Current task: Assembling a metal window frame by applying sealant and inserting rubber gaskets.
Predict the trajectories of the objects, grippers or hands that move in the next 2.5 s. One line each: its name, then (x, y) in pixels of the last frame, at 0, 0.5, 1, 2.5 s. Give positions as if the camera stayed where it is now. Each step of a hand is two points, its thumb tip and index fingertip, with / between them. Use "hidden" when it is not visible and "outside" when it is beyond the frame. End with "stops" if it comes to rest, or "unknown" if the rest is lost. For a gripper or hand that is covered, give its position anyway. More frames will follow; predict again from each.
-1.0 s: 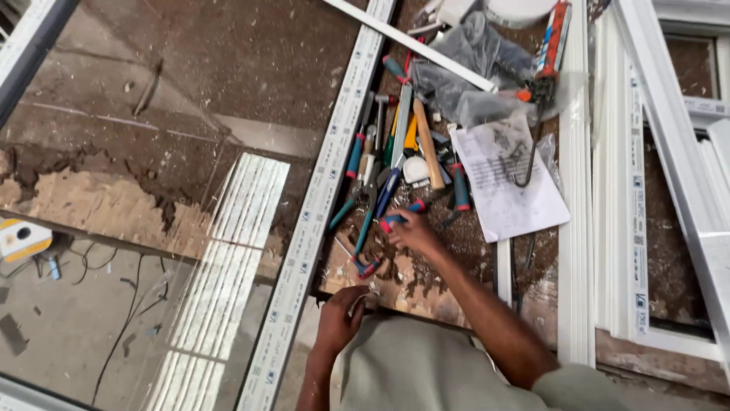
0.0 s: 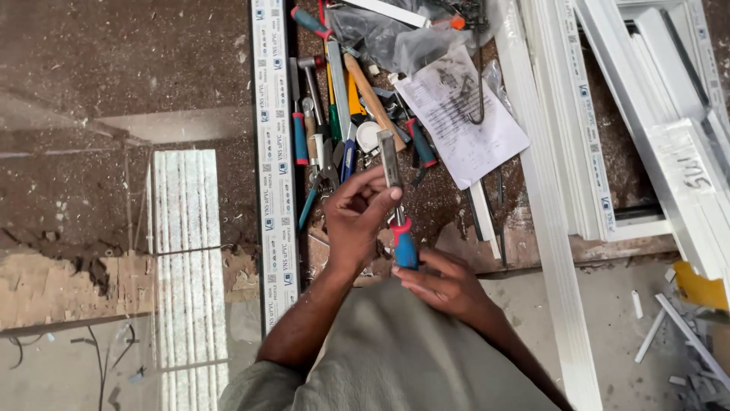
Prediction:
chisel with blue and red handle: (398, 211) (379, 209) outside (469, 289)
long white glazing bead with black gasket: (388, 11) (388, 11) (388, 11) (436, 187)
left hand: (395, 193)/(389, 170) (353, 171)/(350, 175) (258, 191)/(265, 187) (398, 193)/(390, 162)
right hand: (405, 289)/(395, 273) (387, 240)/(384, 220) (396, 25)/(399, 7) (466, 311)/(463, 297)

